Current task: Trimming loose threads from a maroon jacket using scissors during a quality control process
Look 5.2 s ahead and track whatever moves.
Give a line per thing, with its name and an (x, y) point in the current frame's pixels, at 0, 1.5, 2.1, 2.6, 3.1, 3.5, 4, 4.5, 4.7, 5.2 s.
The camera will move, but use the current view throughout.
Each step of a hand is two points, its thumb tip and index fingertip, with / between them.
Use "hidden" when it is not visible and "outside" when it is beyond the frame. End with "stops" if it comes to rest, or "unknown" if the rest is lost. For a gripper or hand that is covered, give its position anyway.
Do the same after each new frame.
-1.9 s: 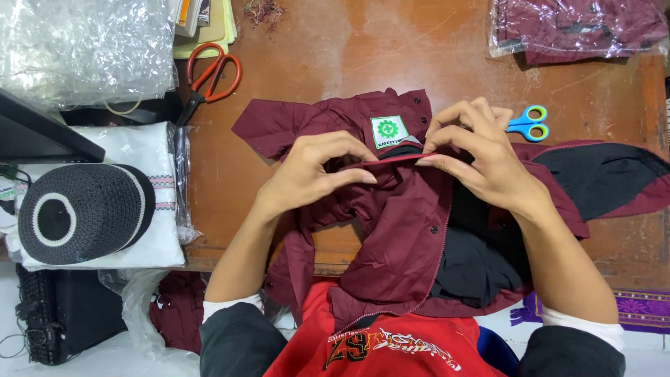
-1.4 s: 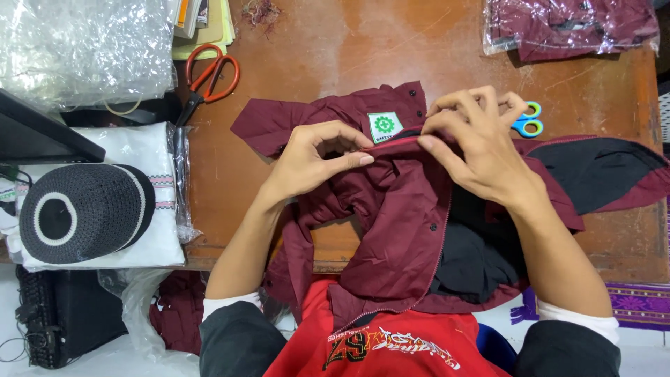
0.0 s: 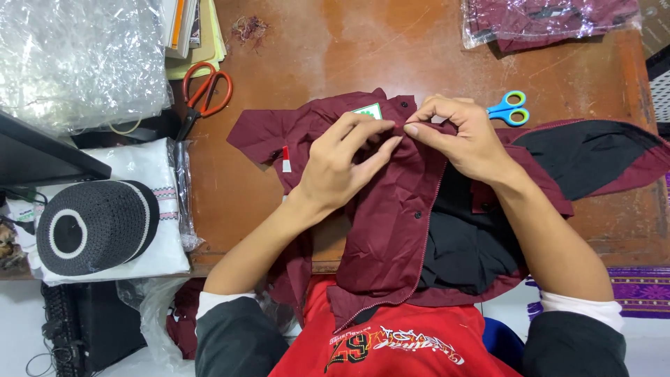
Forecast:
blue-handled scissors: (496, 111) (498, 112) (423, 170) (400, 173) (399, 173) (399, 175) (420, 178) (425, 183) (427, 182) (514, 135)
left hand: (395, 138)/(394, 121) (384, 131)/(385, 128) (375, 135)/(378, 131) (373, 135)/(376, 133) (372, 136)/(375, 132) (372, 136)/(375, 132) (245, 40)/(251, 46) (239, 17)/(242, 25) (286, 53)/(285, 29) outside/(339, 376)
right hand: (407, 127)/(411, 132) (517, 120)/(524, 108) (423, 208)/(428, 198) (402, 193)/(407, 207) (400, 193)/(403, 207) (400, 195)/(405, 210) (411, 207)/(416, 208) (413, 206)/(417, 208) (412, 207)/(418, 208) (481, 166)/(479, 173)

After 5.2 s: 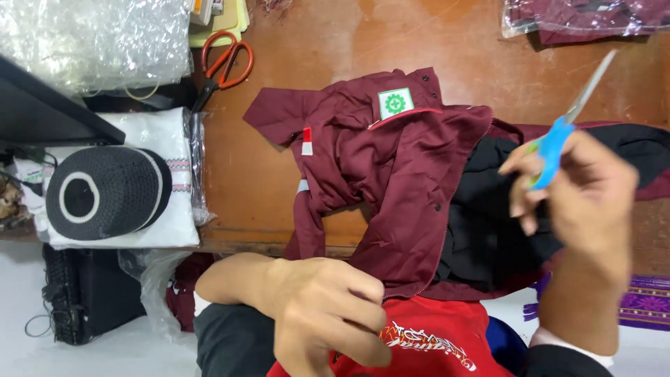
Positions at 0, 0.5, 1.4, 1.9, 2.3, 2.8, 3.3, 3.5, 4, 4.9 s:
blue-handled scissors: (562, 126) (504, 65) (490, 80) stops
left hand: outside/(368, 358) (399, 153)/(390, 115) (377, 149)/(386, 141) (372, 150)/(359, 166) (379, 155)/(362, 159) (374, 162)/(362, 161) (378, 150)/(378, 148) (379, 148)/(383, 151) (376, 147)/(379, 145) (373, 142)/(375, 143)
right hand: (521, 157)/(516, 164) (510, 88)/(527, 80) (450, 123)/(453, 132) (455, 141)/(459, 162) (453, 133)/(461, 156) (388, 158)/(391, 156) (386, 154)/(383, 136) (395, 145)/(389, 145) (388, 141)/(386, 141) (389, 141)/(385, 138)

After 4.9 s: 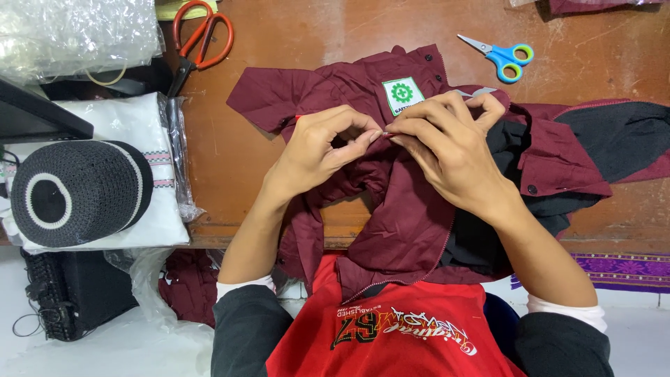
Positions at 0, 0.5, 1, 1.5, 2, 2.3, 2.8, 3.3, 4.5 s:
blue-handled scissors: (497, 54) (497, 54) (494, 53) (492, 55) (502, 57) (523, 45) (457, 136) (440, 150) (438, 148)
left hand: (375, 130)/(377, 131) (376, 136)/(376, 136) (374, 136)/(378, 135) (380, 137)/(379, 137) (383, 149)/(382, 134) (389, 150)/(382, 136) (388, 143)/(384, 135) (392, 146)/(384, 137) (386, 147)/(382, 141)
right hand: (394, 130)/(390, 127) (529, 75)/(535, 66) (511, 82)/(527, 64) (514, 76)/(526, 53) (523, 68)/(532, 59) (540, 65)/(547, 52) (470, 167)/(492, 122) (468, 164)/(480, 143) (466, 152)/(479, 144)

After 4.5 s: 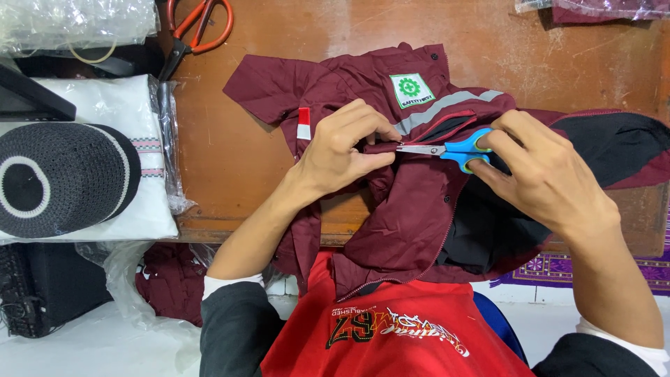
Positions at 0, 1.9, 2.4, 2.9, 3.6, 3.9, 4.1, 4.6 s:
maroon jacket with black lining: (431, 176) (415, 176) (432, 177) (437, 177) (432, 178) stops
blue-handled scissors: (450, 151) hidden (460, 131) (456, 126) (408, 111) (403, 113) (403, 111) (407, 108)

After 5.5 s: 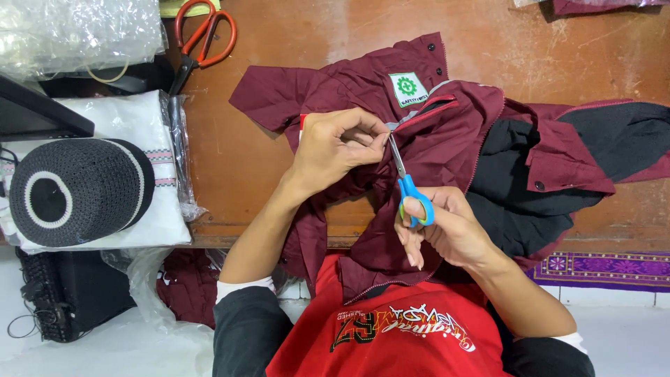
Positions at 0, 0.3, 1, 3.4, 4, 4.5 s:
blue-handled scissors: (405, 181) (405, 179) (402, 177) (488, 141) (445, 142) (415, 192)
left hand: (386, 139)/(383, 133) (388, 137)/(385, 135) (386, 135)/(385, 136) outside (391, 142)/(388, 135) (387, 138)/(384, 140)
right hand: (407, 200)/(404, 226) (405, 195)/(401, 222) (405, 191)/(397, 219) (458, 153)/(466, 166) (427, 165)/(443, 166) (426, 217)/(423, 228)

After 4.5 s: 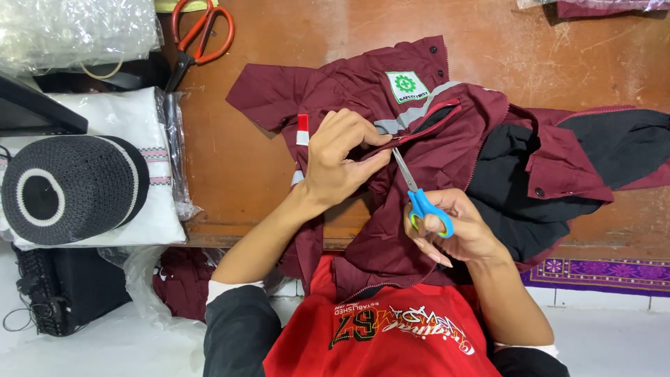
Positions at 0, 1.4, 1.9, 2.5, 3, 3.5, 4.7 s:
maroon jacket with black lining: (432, 176) (429, 173) (431, 177) (429, 184) (433, 193) (444, 161) (436, 147)
blue-handled scissors: (417, 195) (448, 196) (446, 171) (517, 140) (505, 98) outside outside
left hand: (390, 139)/(387, 142) (388, 140)/(382, 143) (399, 141)/(391, 125) (397, 149)/(383, 138) (385, 142)/(373, 131) (361, 51)/(350, 41) outside
right hand: (427, 220)/(424, 232) (459, 225)/(448, 234) (432, 203)/(446, 208) (481, 159)/(504, 177) (483, 122)/(523, 139) outside/(544, 4) outside/(509, 7)

